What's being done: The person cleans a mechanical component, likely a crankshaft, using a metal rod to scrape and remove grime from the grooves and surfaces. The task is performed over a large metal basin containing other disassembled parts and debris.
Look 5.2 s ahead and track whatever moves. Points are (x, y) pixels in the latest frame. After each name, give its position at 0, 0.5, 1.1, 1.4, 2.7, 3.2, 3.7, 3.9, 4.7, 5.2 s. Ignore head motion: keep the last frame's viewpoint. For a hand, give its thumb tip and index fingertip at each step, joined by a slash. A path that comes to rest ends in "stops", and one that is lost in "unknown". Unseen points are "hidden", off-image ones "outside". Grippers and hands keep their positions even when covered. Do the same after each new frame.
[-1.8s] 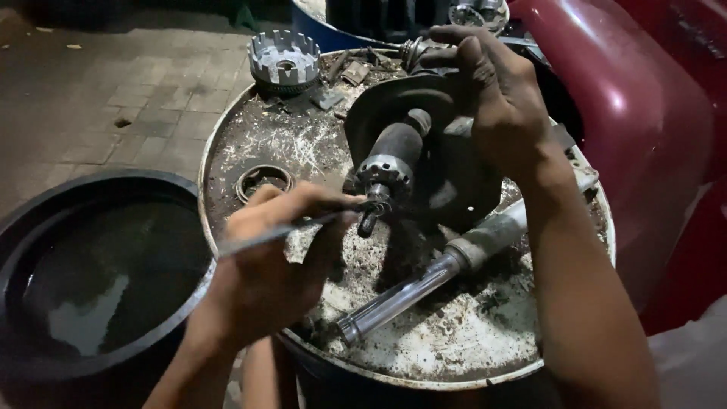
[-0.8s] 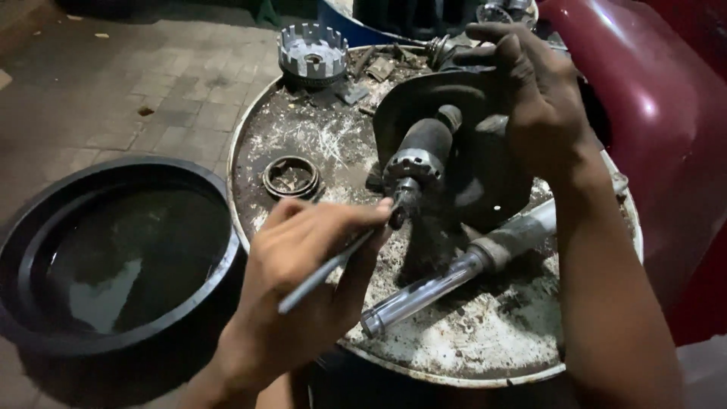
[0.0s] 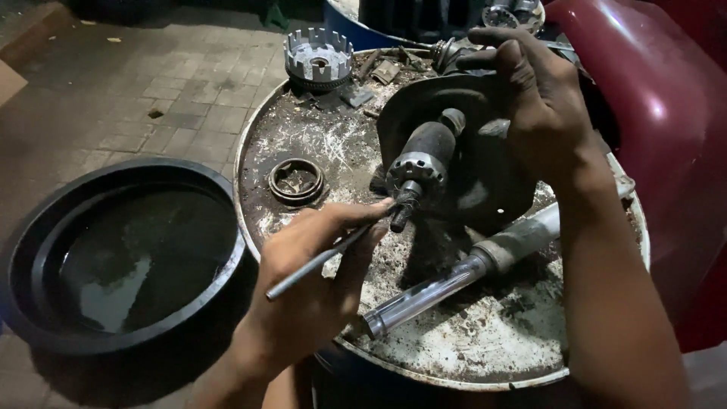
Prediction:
thin metal scraping rod: (335, 250) (325, 243) (320, 242) (365, 239) (316, 178) (365, 146) (363, 166) (356, 144) (392, 128) (363, 161)
left hand: (374, 238)/(377, 214) (369, 233)/(371, 223) (364, 230)/(363, 210) (381, 236)/(389, 229) (367, 171)/(362, 153) (389, 157)/(381, 154) (397, 157)/(391, 152) (406, 150)/(391, 148) (371, 155)/(381, 155) (420, 157)/(416, 156)

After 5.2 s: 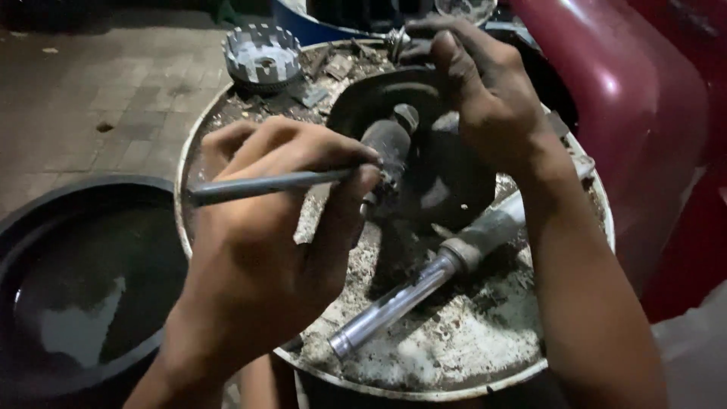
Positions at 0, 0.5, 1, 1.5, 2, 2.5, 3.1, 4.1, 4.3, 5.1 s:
thin metal scraping rod: (298, 181) (432, 184) (414, 130) (466, 156) (456, 115) (263, 151) (254, 170) (215, 108) (252, 136) (249, 133)
left hand: (361, 170)/(357, 169) (422, 158)/(420, 140) (400, 184)/(404, 162) (412, 171)/(430, 163) (398, 161)/(411, 140) (289, 155)/(276, 181) (288, 175)/(295, 180) (295, 134)/(288, 141) (290, 149)/(286, 165) (293, 149)/(287, 180)

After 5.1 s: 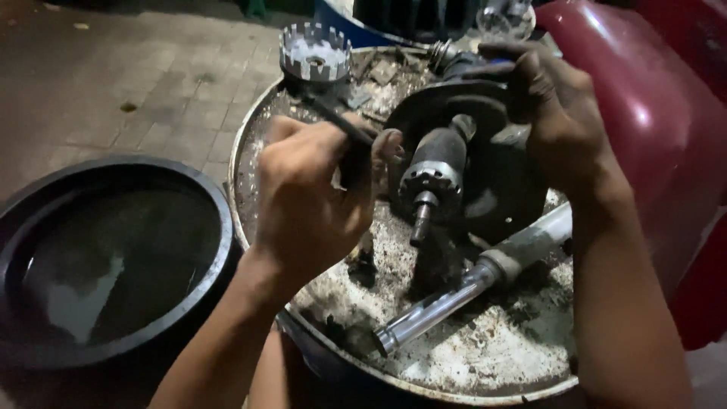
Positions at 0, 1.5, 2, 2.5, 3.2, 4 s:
thin metal scraping rod: (346, 125) (327, 134) (332, 140) (315, 119) (380, 158) (492, 29)
left hand: (390, 143)/(370, 173) (367, 151)/(353, 183) (377, 163)/(373, 192) (370, 142)/(372, 168) (397, 158)/(406, 163) (525, 27)/(518, 22)
right hand: (527, 58)/(483, 49) (527, 58)/(488, 47) (523, 58)/(481, 49) (521, 58)/(482, 52) (524, 58)/(483, 50) (527, 57)/outside

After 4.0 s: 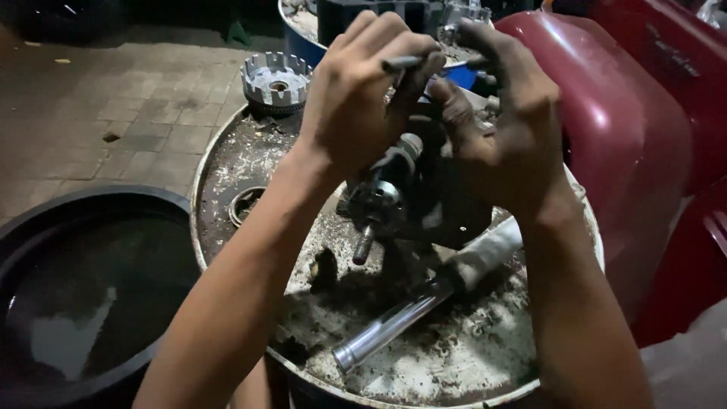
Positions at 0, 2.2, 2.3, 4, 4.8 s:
left hand: (435, 59)/(429, 55) (427, 95)/(388, 127) (424, 96)/(390, 129) (413, 96)/(419, 142) (419, 91)/(445, 132)

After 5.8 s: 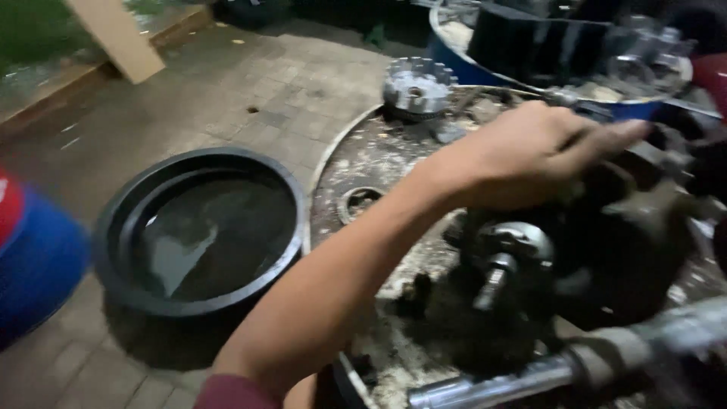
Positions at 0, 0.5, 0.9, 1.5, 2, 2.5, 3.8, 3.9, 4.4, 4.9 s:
thin metal scraping rod: hidden outside outside outside (703, 158) outside outside outside outside outside
left hand: (632, 134)/(554, 171) (670, 140)/(645, 190) (659, 138)/(559, 181) (661, 140)/(566, 189) (660, 139)/(553, 177) (659, 138)/(562, 189) (663, 137)/(552, 175) (663, 136)/(555, 181) (665, 136)/(561, 189) (668, 135)/(591, 196)
right hand: (705, 137)/(695, 126) (712, 143)/(666, 174) outside/(714, 147) (653, 164)/(654, 171) (638, 176)/(637, 167) (640, 164)/(638, 173) (692, 202)/(699, 219) (691, 207)/(697, 218) (706, 213)/(701, 229) (707, 214)/(706, 230)

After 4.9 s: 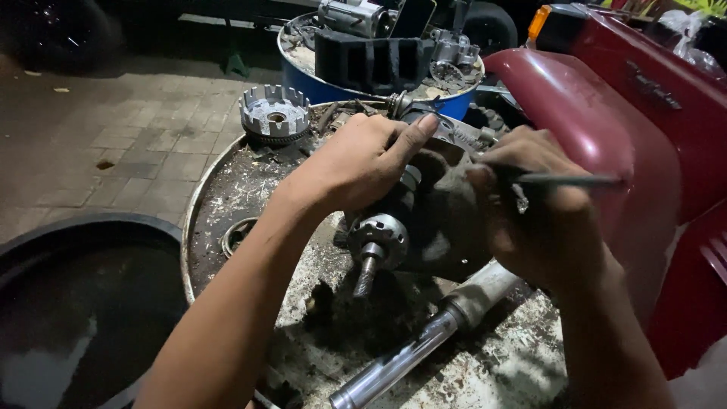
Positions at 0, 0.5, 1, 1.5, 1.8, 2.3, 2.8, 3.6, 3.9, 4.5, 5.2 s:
thin metal scraping rod: (540, 178) (544, 172) (539, 164) (523, 172) (524, 184) (500, 189) (522, 159) (562, 149) (535, 144) (571, 154) (543, 170)
left hand: (436, 120)/(419, 174) (436, 121)/(389, 171) (435, 119)/(393, 174) (435, 120)/(388, 170) (436, 121)/(390, 173) (436, 120)/(386, 168) (434, 119)/(385, 168) (433, 118)/(400, 160) (433, 119)/(402, 174) (431, 117)/(432, 152) (431, 118)/(384, 171)
right hand: (473, 168)/(476, 179) (474, 168)/(476, 179) (476, 170)/(471, 175) (467, 173)/(467, 180) (457, 180)/(461, 185) (454, 166)/(457, 177) (487, 163)/(472, 167) (501, 157)/(509, 156) (501, 151)/(493, 154) (527, 130)/(527, 140) (468, 155)/(472, 165)

